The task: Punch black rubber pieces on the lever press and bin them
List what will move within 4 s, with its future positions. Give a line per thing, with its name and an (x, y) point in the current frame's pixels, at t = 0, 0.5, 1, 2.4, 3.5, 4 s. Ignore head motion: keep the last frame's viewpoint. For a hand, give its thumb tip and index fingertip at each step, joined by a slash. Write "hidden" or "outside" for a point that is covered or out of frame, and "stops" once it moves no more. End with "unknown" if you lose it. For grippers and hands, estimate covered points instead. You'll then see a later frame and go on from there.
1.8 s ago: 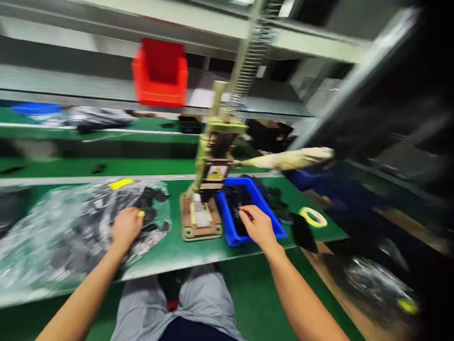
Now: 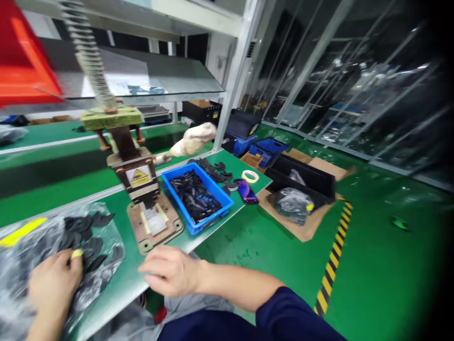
small black strip: hidden hidden hidden (152, 285) (150, 278) (169, 276)
left hand: (85, 251)/(82, 257) (71, 259)/(79, 251) (72, 257)/(77, 252) (157, 289)/(163, 283) (162, 299)/(165, 288) (169, 291)/(174, 284)
right hand: (148, 278)/(143, 272) (166, 221)/(162, 218) (189, 207)/(189, 201) (169, 280)/(167, 273) (167, 277)/(168, 272) (173, 275)/(172, 279)

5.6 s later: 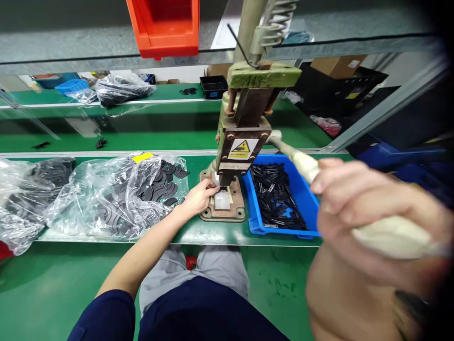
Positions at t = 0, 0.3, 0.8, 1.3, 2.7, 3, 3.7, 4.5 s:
curved black rubber piece: hidden hidden (169, 202) (175, 195) (210, 185) (211, 181) (209, 186) (209, 186)
left hand: (211, 192)/(221, 191) (209, 196)/(219, 192) (161, 206)/(165, 204) (171, 202)/(169, 198) (214, 191)/(210, 186) (212, 191)/(212, 186) (169, 205)/(172, 204) (180, 184)/(175, 175)

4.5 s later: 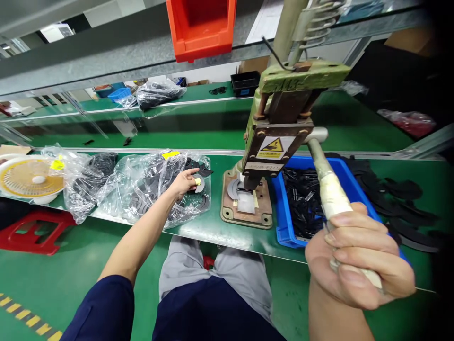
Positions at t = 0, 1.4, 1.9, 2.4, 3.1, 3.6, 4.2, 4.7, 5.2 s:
tape-wrapped press lever: (335, 199) (348, 196) (347, 199) (341, 196) outside outside stops
small black strip: (246, 189) (246, 189) (246, 189) (246, 189) (236, 192) (233, 216) (229, 250) (226, 259) (227, 259)
curved black rubber piece: (233, 189) (233, 189) (235, 185) (237, 181) (229, 185) (224, 211) (227, 252) (221, 258) (223, 261)
curved black rubber piece: (199, 184) (242, 194) (241, 194) (239, 194) (230, 198) (220, 220) (227, 259) (222, 266) (224, 267)
left hand: (204, 181)/(200, 173) (244, 189)/(239, 183) unknown
right hand: (337, 261)/(340, 263) (346, 266)/(337, 259) (352, 261)/(341, 266) (345, 263)/(338, 267) unknown

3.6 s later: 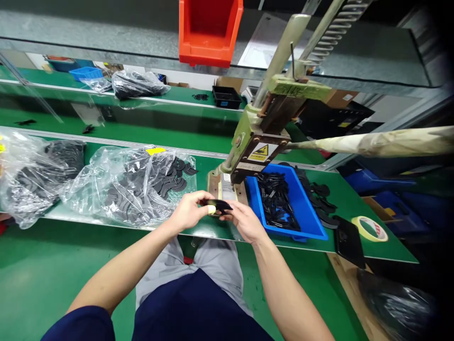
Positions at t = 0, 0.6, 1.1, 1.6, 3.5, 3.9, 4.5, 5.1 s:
small black strip: (224, 208) (225, 237) (222, 245) (222, 245) hidden hidden hidden hidden
curved black rubber piece: (219, 204) (227, 237) (221, 243) (225, 245) (126, 132) stops
curved black rubber piece: (219, 210) (229, 242) (224, 249) (224, 251) (127, 134) stops
left hand: (215, 208)/(215, 204) (213, 234)/(222, 240) (217, 242)/(221, 244) (212, 242)/(220, 239) (153, 139)/(152, 135) (175, 204)/(177, 202) (175, 196)/(179, 189) (181, 192)/(178, 185)
right hand: (228, 207)/(221, 208) (226, 233)/(217, 232) (221, 244)/(214, 244) (219, 242)/(212, 243) unknown

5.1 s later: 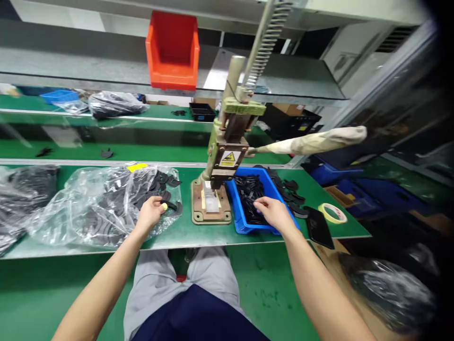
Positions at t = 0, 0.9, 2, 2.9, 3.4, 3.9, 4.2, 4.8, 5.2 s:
tape-wrapped press lever: (312, 143) (312, 143) (312, 143) (312, 143) (277, 193) (265, 188) stops
small black strip: (254, 203) (215, 239) (208, 207) (213, 193) stops
curved black rubber piece: (172, 206) (176, 197) (176, 197) (176, 197) (176, 197) (176, 197) (177, 202) (206, 186) (206, 188)
left hand: (166, 205)/(163, 199) (211, 241)/(213, 239) (203, 211)/(205, 211) (201, 197)/(210, 195) (201, 198)/(210, 196) (172, 195)/(179, 193) (167, 203)/(174, 201) (209, 193)/(203, 190) (208, 195)/(203, 192)
right hand: (255, 203)/(255, 205) (218, 243)/(215, 240) (225, 233)/(223, 231) (310, 179)/(297, 159) (293, 215)/(275, 206) (274, 219)/(268, 215) (273, 219)/(268, 215) (276, 218)/(270, 213) (271, 219)/(271, 213)

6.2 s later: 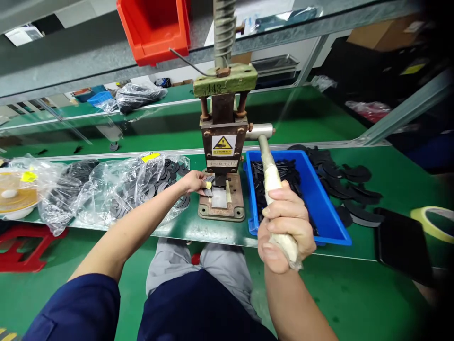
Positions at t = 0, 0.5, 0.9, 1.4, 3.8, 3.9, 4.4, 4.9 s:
tape-wrapped press lever: (273, 182) (272, 186) (271, 188) (273, 188) (273, 181) (276, 180) (387, 106) (387, 106)
small black strip: (219, 187) (219, 187) (219, 187) (219, 187) (219, 187) (219, 187) (204, 195) (200, 236)
curved black rubber piece: (209, 179) (209, 186) (209, 186) (209, 186) (210, 180) (211, 180) (200, 189) (199, 229)
curved black rubber piece: hidden hidden (186, 199) (184, 193) (213, 192) (212, 192) (197, 202) (194, 236)
left hand: (212, 188)/(210, 184) (182, 188)/(183, 187) (181, 204)/(183, 200) (178, 194)/(180, 192) (211, 187)/(207, 183) (212, 187)/(209, 184) (202, 195)/(198, 192) (184, 231)/(193, 232)
right hand: (264, 242)/(269, 231) (265, 241)/(267, 233) (263, 239)/(267, 233) (264, 238)/(268, 233) (263, 243)/(266, 231) (273, 250)/(276, 225) (239, 185)/(246, 175) (191, 234)/(194, 240)

